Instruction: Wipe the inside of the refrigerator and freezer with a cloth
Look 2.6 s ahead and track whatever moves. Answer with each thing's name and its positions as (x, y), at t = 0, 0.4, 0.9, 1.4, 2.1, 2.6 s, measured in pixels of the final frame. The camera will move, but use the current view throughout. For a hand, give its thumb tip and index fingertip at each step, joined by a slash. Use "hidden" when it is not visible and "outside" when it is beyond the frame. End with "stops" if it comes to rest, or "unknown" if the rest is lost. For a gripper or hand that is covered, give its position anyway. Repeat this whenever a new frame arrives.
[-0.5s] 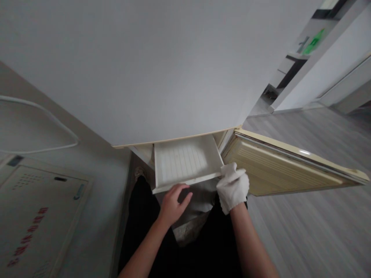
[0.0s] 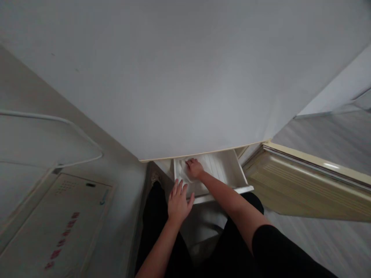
white cloth: (187, 170) (195, 165) (214, 168) (188, 168) (214, 174) hidden
left hand: (191, 193)/(187, 185) (191, 192)/(188, 186) (191, 193)/(189, 190) stops
right hand: (185, 169)/(183, 163) (187, 170)/(190, 157) (205, 176)/(210, 152) (184, 187)/(180, 164) (210, 187)/(210, 158) unknown

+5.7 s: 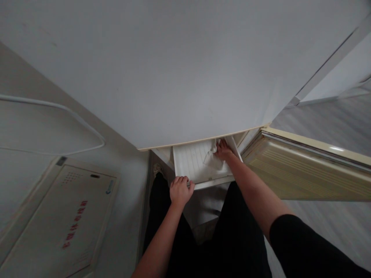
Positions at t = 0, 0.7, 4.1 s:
white cloth: (216, 155) (205, 158) (230, 143)
left hand: (189, 182)/(189, 185) (189, 182)/(189, 185) (194, 181)/(184, 170)
right hand: (213, 153)/(215, 143) (210, 175)/(202, 153) (222, 142)/(219, 137)

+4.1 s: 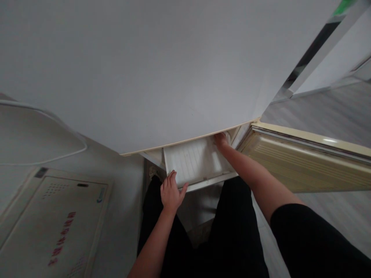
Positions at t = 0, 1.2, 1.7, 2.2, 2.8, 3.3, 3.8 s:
white cloth: (223, 140) (227, 148) (210, 164) (188, 183) (170, 190) (227, 174) hidden
left hand: (187, 183)/(176, 172) (187, 181)/(179, 176) (182, 182)/(178, 172) (180, 184)/(173, 172) (154, 201)/(156, 194) (176, 194)/(165, 187) (177, 196)/(169, 190)
right hand: (215, 140)/(212, 134) (218, 158)/(218, 158) unknown

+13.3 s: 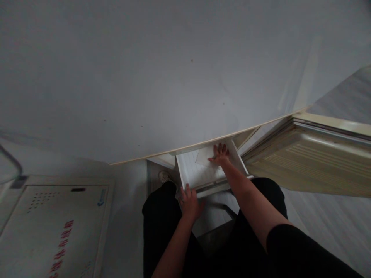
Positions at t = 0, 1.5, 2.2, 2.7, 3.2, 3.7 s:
white cloth: (210, 156) (191, 166) (220, 161) (204, 165) (189, 162) hidden
right hand: (209, 159)/(215, 146) (188, 178)/(188, 167) (221, 176)/(217, 152) (201, 182)/(199, 160) (188, 167)/(190, 160) unknown

